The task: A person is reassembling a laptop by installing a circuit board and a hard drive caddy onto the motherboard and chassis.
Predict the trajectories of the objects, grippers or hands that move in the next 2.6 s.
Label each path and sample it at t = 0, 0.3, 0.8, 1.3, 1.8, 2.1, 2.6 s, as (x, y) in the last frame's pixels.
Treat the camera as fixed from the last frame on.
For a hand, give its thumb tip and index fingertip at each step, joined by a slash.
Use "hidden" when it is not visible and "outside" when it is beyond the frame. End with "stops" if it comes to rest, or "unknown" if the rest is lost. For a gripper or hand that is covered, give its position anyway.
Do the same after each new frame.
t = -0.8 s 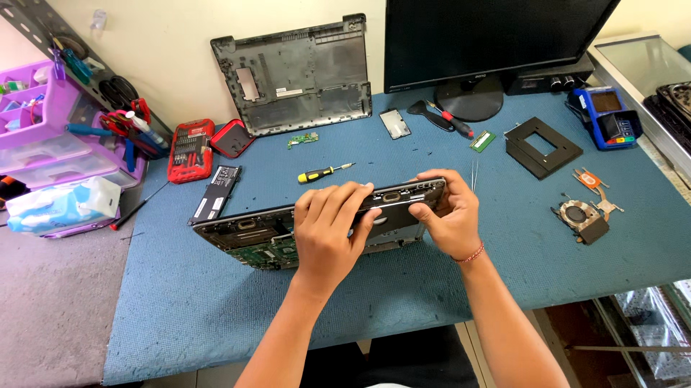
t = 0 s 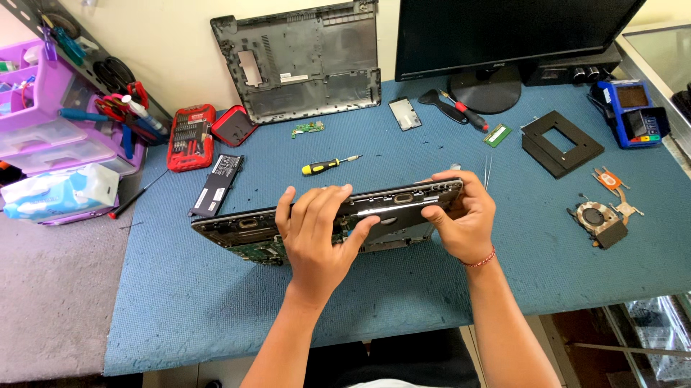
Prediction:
open laptop chassis with exposed motherboard: (329, 226) (330, 224) (330, 226) (332, 220) (333, 214) (333, 212) (329, 200)
left hand: (374, 216)/(347, 189) (373, 211)/(347, 187) (376, 211)/(351, 187) (366, 199)/(350, 179) (372, 217)/(357, 172) (373, 230)/(354, 169) (235, 205)/(233, 182)
right hand: (425, 210)/(438, 178) (426, 208)/(441, 177) (430, 203)/(445, 177) (406, 213)/(427, 179) (404, 213)/(425, 181) (407, 206)/(423, 178) (399, 176)/(413, 147)

